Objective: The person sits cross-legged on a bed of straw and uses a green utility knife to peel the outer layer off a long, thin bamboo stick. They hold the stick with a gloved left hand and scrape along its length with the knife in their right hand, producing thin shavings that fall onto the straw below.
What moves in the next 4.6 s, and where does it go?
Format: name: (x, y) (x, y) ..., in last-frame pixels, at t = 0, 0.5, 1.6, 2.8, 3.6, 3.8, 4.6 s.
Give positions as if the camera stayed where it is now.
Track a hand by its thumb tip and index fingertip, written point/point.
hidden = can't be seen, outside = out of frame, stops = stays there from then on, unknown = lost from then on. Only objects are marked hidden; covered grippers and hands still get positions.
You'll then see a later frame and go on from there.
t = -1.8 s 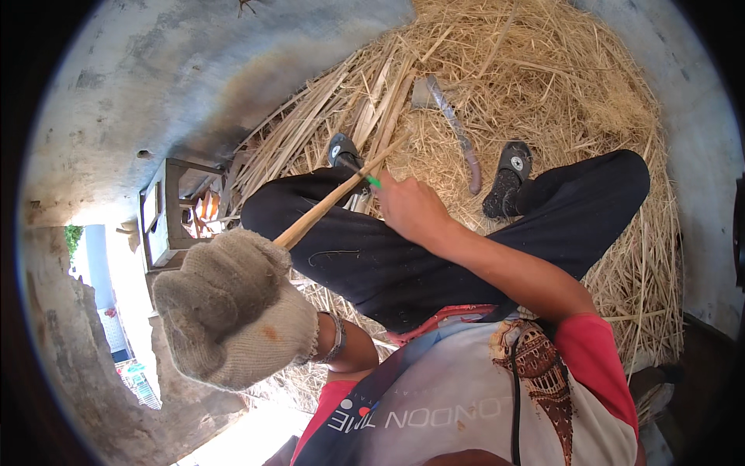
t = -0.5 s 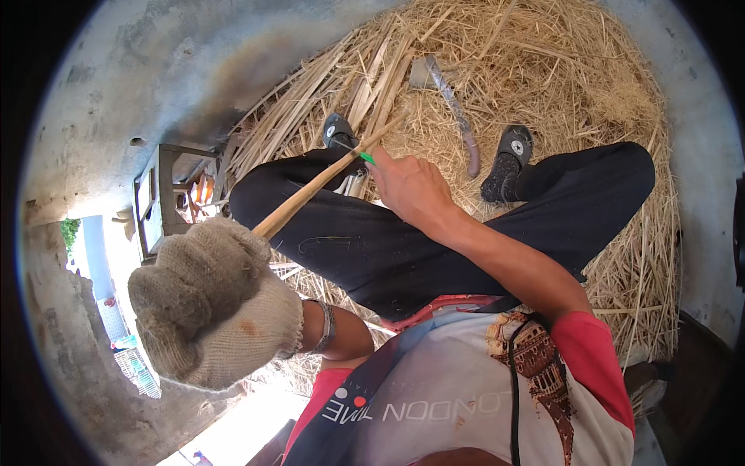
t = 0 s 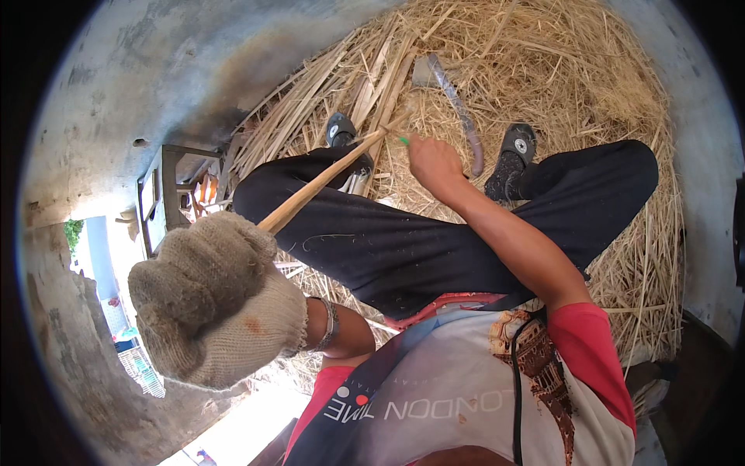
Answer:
long thin bamboo stick: (321, 182) (318, 186) (315, 186) (301, 186) (307, 190) (315, 182) (326, 190)
green-handled utility knife: (400, 139) (386, 146) (382, 157) (422, 144) (362, 155) (405, 143) (382, 158)
left hand: (157, 326)/(193, 301) (176, 360)/(167, 283) (165, 348)/(162, 307) (165, 342)/(193, 303) (169, 345)/(152, 295) (170, 328)/(152, 279) (166, 356)/(150, 290)
right hand: (410, 153)/(420, 153) (389, 156)/(402, 156) (383, 161)/(394, 161) (424, 151)/(433, 152) (386, 157)/(397, 157) (410, 152)/(418, 153) (397, 162)/(407, 162)

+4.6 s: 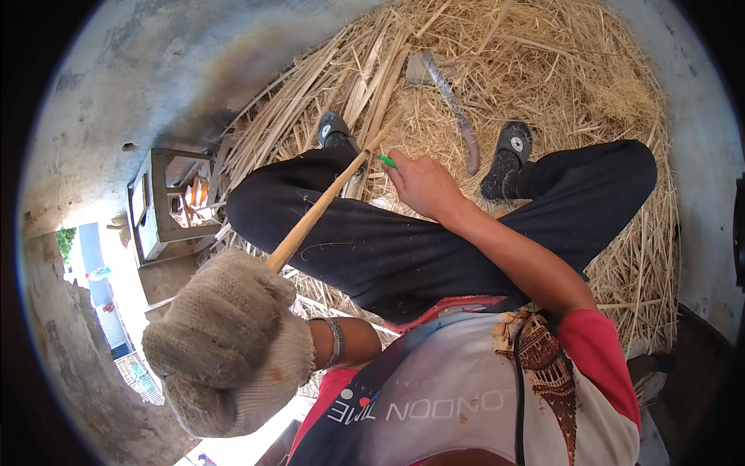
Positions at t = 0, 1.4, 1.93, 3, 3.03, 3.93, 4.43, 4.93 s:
long thin bamboo stick: (327, 197) (313, 207) (287, 283) (316, 272) (318, 275) (343, 281) (324, 258) (305, 252)
green-handled utility knife: (381, 157) (417, 133) (434, 174) (425, 227) (425, 227) (376, 225) (355, 229) (335, 219)
left hand: (166, 384)/(143, 313) (177, 364)/(144, 291) (236, 370)/(204, 341) (258, 370)/(231, 349) (260, 371)/(233, 349) (299, 389)/(277, 351) (242, 348)/(233, 322) (231, 324)/(223, 309)
right hand: (396, 161)/(407, 162) (421, 143)/(431, 147) (439, 191)/(441, 195) (428, 244)/(429, 243) (428, 244)/(429, 243) (390, 247)/(399, 239) (366, 248)/(380, 242) (355, 238)/(369, 230)

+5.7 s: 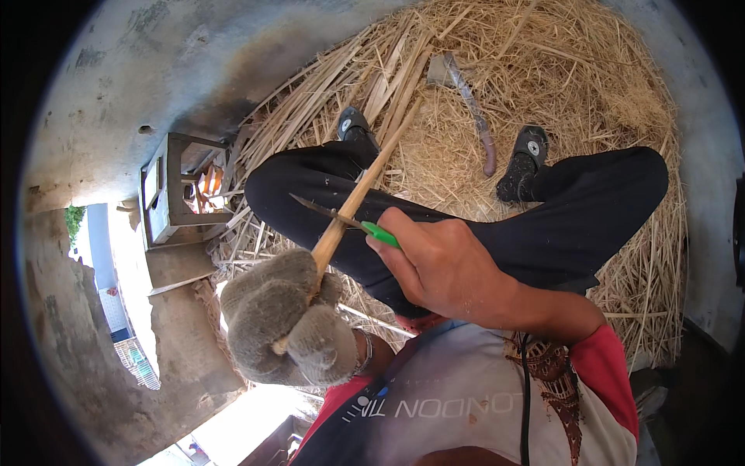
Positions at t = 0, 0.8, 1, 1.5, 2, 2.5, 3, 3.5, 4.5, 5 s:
long thin bamboo stick: (348, 210) (341, 175) (337, 182) (322, 187) (309, 191) (351, 205) (373, 197) (383, 171) (328, 175) (357, 155)
green-handled utility knife: (363, 226) (382, 172) (364, 195) (346, 203) (338, 190) (360, 179) (361, 179) (396, 144) (363, 129) (373, 144)
left hand: (226, 293)/(226, 280) (214, 277)/(225, 259) (211, 278)/(226, 258) (203, 271)/(226, 246) (209, 250)/(239, 229) (256, 263)/(281, 220) (255, 269)/(298, 232) (222, 215)/(278, 204) (177, 163)/(227, 161) (236, 170)/(229, 133)
right hand: (379, 237)/(401, 230) (388, 189)/(404, 186) (368, 213)/(383, 209) (363, 221)/(379, 214) (353, 213)/(371, 208) (369, 208)/(384, 204) (374, 202)/(388, 198) (399, 155)/(409, 155) (382, 145)/(390, 143) (393, 169)/(397, 160)

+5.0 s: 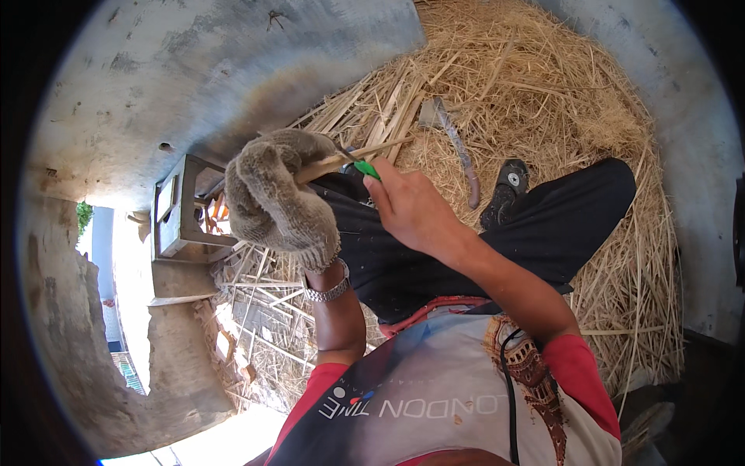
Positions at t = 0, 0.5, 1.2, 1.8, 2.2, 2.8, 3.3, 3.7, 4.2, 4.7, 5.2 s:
long thin bamboo stick: (338, 161) (357, 148) (338, 156) (345, 159) (353, 156) (350, 155) (340, 165) (337, 165) (331, 166) (335, 166) (329, 163)
green-handled utility knife: (357, 164) (377, 164) (347, 189) (348, 190) (374, 177) (379, 184) (363, 194) (346, 205) (354, 181) (381, 179) (344, 198)
left hand: (262, 160)/(259, 141) (214, 200)/(268, 180) (171, 193)/(215, 178) (186, 191)/(248, 208) (196, 191)/(235, 202) (185, 200)/(249, 228) (170, 226)/(222, 227) (177, 212)/(235, 241) (172, 209)/(223, 231) (182, 203)/(235, 235) (181, 217)/(220, 202)
right hand: (371, 183)/(376, 178) (385, 178)/(391, 173) (359, 210)/(374, 208) (368, 207)/(378, 203) (382, 194)/(389, 188) (387, 201)/(395, 198) (373, 211)/(380, 205) (362, 221)/(368, 214) (366, 196)/(376, 193) (386, 192)/(394, 188) (358, 207)/(369, 202)

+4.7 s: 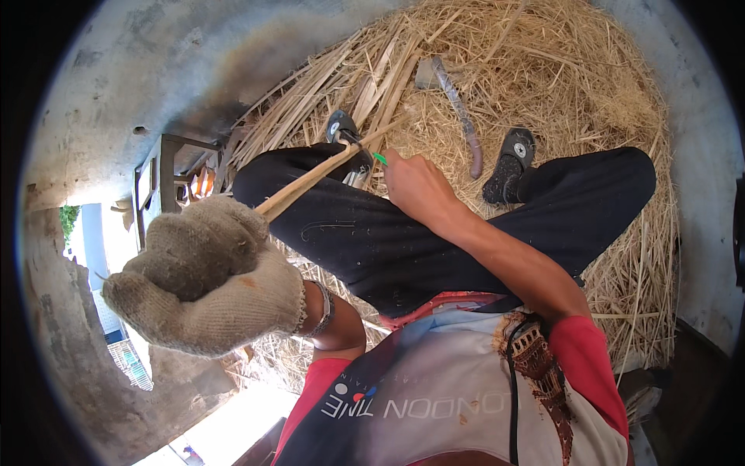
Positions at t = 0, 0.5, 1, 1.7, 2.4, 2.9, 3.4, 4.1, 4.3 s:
long thin bamboo stick: (319, 172) (309, 166) (316, 165) (311, 179) (298, 165) (305, 158) (312, 163) (325, 158) (325, 172)
green-handled utility knife: (375, 155) (332, 186) (352, 157) (351, 171) (378, 139) (373, 152) (357, 146) (380, 122) (388, 135)
left hand: (115, 279)/(195, 300) (121, 298)/(163, 259) (121, 300)/(165, 253) (118, 308)/(203, 313) (100, 261)/(157, 253) (100, 269)/(161, 250) (99, 262)/(168, 279) (94, 226)/(145, 240) (99, 235)/(153, 242)
right hand: (383, 171)/(391, 166) (351, 196)/(363, 189) (366, 172)/(375, 166) (371, 183)/(381, 179) (386, 152)/(398, 148) (377, 161)/(388, 158) (369, 157)/(378, 155) (395, 140)/(396, 136) (403, 146)/(404, 146)

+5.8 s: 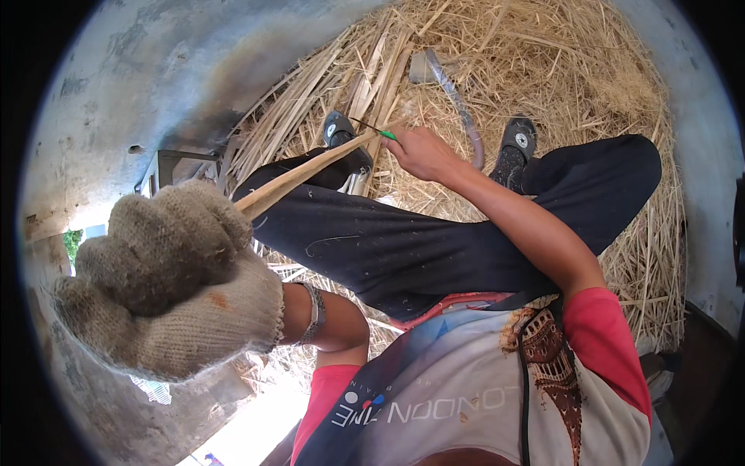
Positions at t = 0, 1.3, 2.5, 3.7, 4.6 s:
long thin bamboo stick: (307, 170) (331, 203) (312, 193) (295, 201) (309, 189)
green-handled utility knife: (383, 133) (378, 179) (360, 164) (384, 131) (399, 136)
left hand: (74, 276)/(147, 288) (173, 387)/(168, 350) (155, 356)/(136, 304) (135, 302)/(177, 294) (174, 362)/(174, 327)
right hand: (389, 135)/(395, 136) (381, 205)/(392, 201) (380, 170)/(389, 169) (394, 139)/(401, 135) (411, 148)/(419, 146)

